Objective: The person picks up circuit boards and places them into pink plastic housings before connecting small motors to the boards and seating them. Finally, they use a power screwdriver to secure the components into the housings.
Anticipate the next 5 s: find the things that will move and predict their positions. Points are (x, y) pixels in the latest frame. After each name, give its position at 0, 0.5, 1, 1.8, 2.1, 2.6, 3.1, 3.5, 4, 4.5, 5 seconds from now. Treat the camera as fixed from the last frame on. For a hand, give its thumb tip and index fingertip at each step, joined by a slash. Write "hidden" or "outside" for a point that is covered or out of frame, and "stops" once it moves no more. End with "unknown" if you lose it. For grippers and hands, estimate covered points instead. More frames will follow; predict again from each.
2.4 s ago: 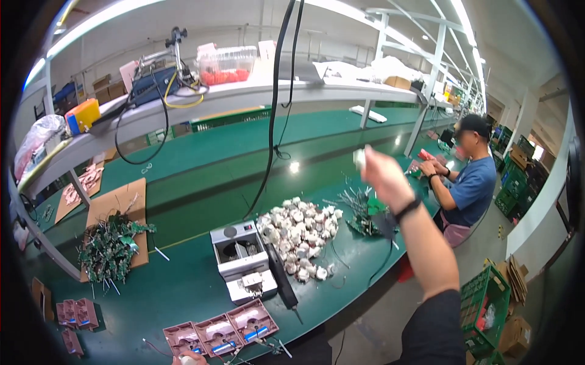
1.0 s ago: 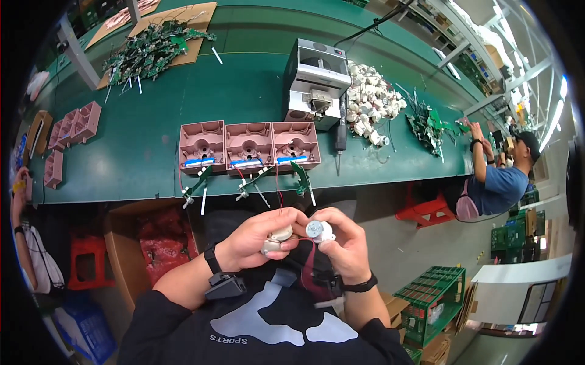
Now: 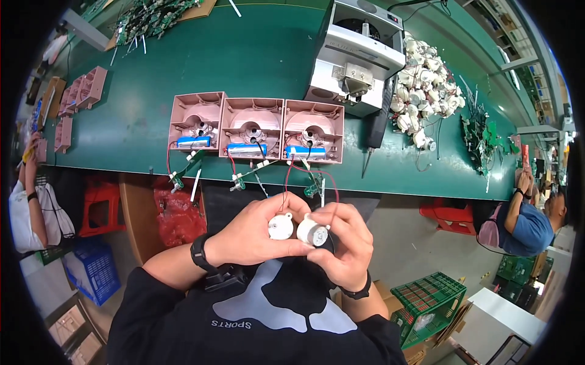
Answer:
small white motor: (313, 233) (344, 232) (357, 166) (310, 211) (322, 147) (316, 139) stops
small white motor: (280, 226) (280, 252) (283, 217) (275, 218) (289, 207) (300, 207) (293, 211) (251, 210) (265, 206) (265, 225) (276, 172)
green circuit board: (314, 184) (314, 184) (314, 184) (314, 184) (317, 180) (321, 181) (320, 181) (304, 178) stops
left hand: (307, 250)/(306, 218) (297, 273)/(302, 257) (306, 221)/(304, 202) (302, 232)/(311, 206) (313, 215)/(312, 195) (320, 222)/(322, 198) (314, 228)/(319, 200) (271, 232)/(278, 179) (274, 228)/(280, 180) (261, 211)/(284, 228) (245, 205)/(248, 192)
right hand: (307, 248)/(313, 219) (363, 219)/(346, 216) (368, 172)/(371, 156) (321, 216)/(327, 195) (332, 157)/(334, 141) (333, 154)/(324, 142) (338, 161)/(320, 145) (319, 169)/(310, 150) (280, 200)/(278, 197) (276, 232)/(274, 218) (292, 188)/(280, 164)

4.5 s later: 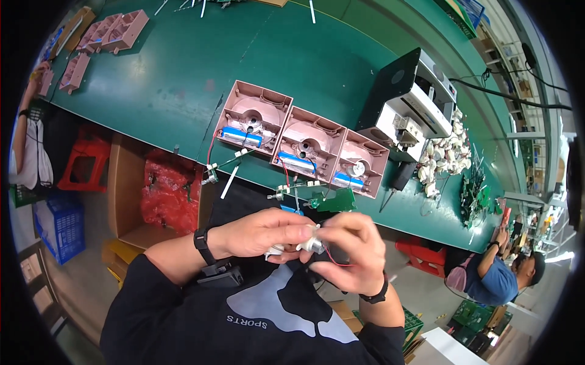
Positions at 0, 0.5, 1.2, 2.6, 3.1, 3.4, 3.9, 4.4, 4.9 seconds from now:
small white motor: (312, 242) (336, 197) (317, 160) (308, 149) stops
small white motor: (274, 251) hidden hidden (234, 213) (258, 225) (272, 232) (238, 134) (250, 124) (253, 121)
left hand: (307, 227)/(319, 245) (287, 217)/(286, 203) (278, 204)/(273, 184) (217, 148)/(268, 152) (269, 199)/(293, 187) (269, 238)/(287, 219) (245, 150)/(236, 128) (248, 135)/(246, 111) (240, 119)/(240, 77)
right hand: (320, 249)/(326, 238) (340, 212)/(345, 191) (335, 169)/(330, 149) (267, 222)/(267, 196) (292, 220)/(290, 210) (306, 220)/(308, 213) (306, 248)/(310, 244) (370, 241)/(378, 234) (408, 195)/(419, 184)

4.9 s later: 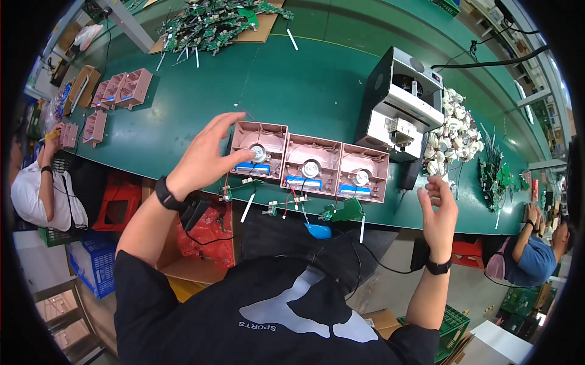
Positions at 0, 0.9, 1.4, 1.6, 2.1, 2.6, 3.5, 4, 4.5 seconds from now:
black power screwdriver: (410, 173) (453, 166) (458, 192) (468, 173) (457, 122) (473, 118) (435, 166) (431, 164) (476, 161)
left hand: (249, 153)/(243, 117) (261, 154)/(262, 121) (265, 160)/(268, 127) (257, 159)/(258, 127) stops
right hand: (421, 193)/(429, 180) (436, 177)/(440, 168) (474, 174)/(482, 164) (482, 157)/(487, 149) (463, 101)/(461, 98) (476, 91)/(471, 89) (428, 151)/(436, 136) (423, 156)/(432, 142) (483, 137)/(481, 124)

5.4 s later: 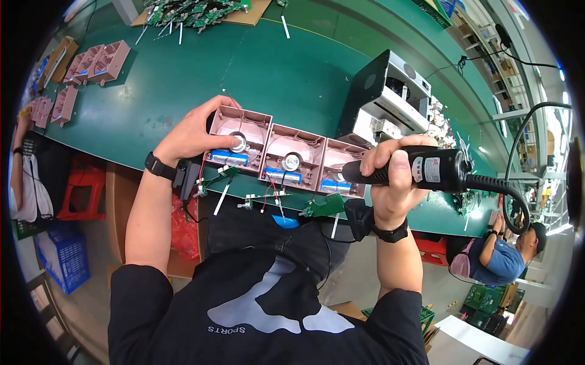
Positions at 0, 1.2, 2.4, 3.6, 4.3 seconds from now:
black power screwdriver: (408, 169) (454, 146) (362, 155) (357, 144) (337, 149)
right hand: (398, 155)/(405, 136) (467, 121)/(463, 111) (331, 141)/(351, 124) (334, 134)/(350, 104) (297, 140)/(317, 120)

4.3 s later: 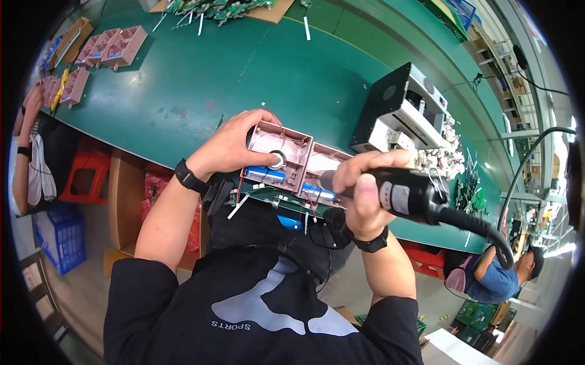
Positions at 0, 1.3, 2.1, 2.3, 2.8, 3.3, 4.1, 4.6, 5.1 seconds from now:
black power screwdriver: (384, 190) (349, 168) (347, 146) (473, 194) (461, 183) (295, 162) (295, 139) (479, 201) (446, 184)
left hand: (271, 160)/(273, 124) (277, 161)/(277, 127) (275, 163)/(275, 129) (272, 161)/(273, 128) (277, 162)/(275, 129) (278, 130)/(283, 126) (279, 131)/(282, 126) (275, 134)/(278, 120) (303, 185)/(297, 153)
right hand: (349, 177)/(367, 157) (339, 147)/(352, 118) (312, 134)/(328, 113) (482, 167)/(476, 147) (482, 155)/(469, 143) (297, 128)/(309, 99) (277, 125)/(294, 100) (439, 160)/(430, 143) (454, 153)/(446, 158)

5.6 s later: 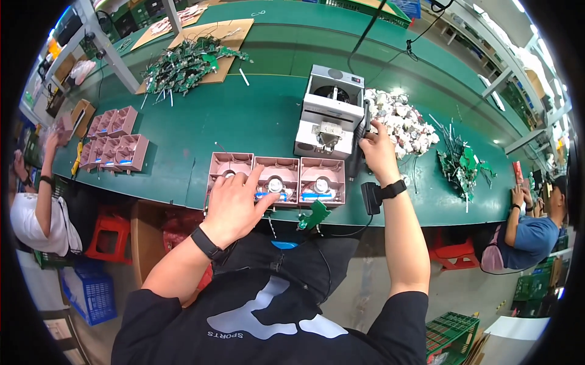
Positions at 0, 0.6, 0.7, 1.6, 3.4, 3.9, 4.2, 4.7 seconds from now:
small white motor: (321, 185) (321, 185) (321, 185) (278, 189) (296, 63) hidden hidden hidden
small white motor: (275, 185) (275, 185) (275, 185) (238, 169) hidden hidden hidden hidden
small white motor: (229, 176) (229, 176) (229, 176) (206, 145) (249, 30) hidden hidden hidden
row of pink plastic housings: (276, 181) (277, 182) (277, 182) (240, 164) (274, 32) (306, 41) stops
green circuit board: (314, 215) (314, 215) (314, 215) (270, 222) hidden (319, 54) stops
left hand: (270, 198)/(258, 168) (255, 192)/(255, 169) (252, 189)/(255, 168) (231, 163)/(219, 143) (283, 53)/(271, 26) (323, 63)/(305, 44) (322, 58)/(306, 43) (168, 137)/(160, 128)
right hand: (360, 137)/(369, 123) (343, 192)/(347, 190) (343, 194)/(346, 194) (287, 205)/(298, 208) (329, 216)/(331, 218) (330, 220)/(333, 223) (330, 219)/(333, 223) (338, 206)/(340, 211)

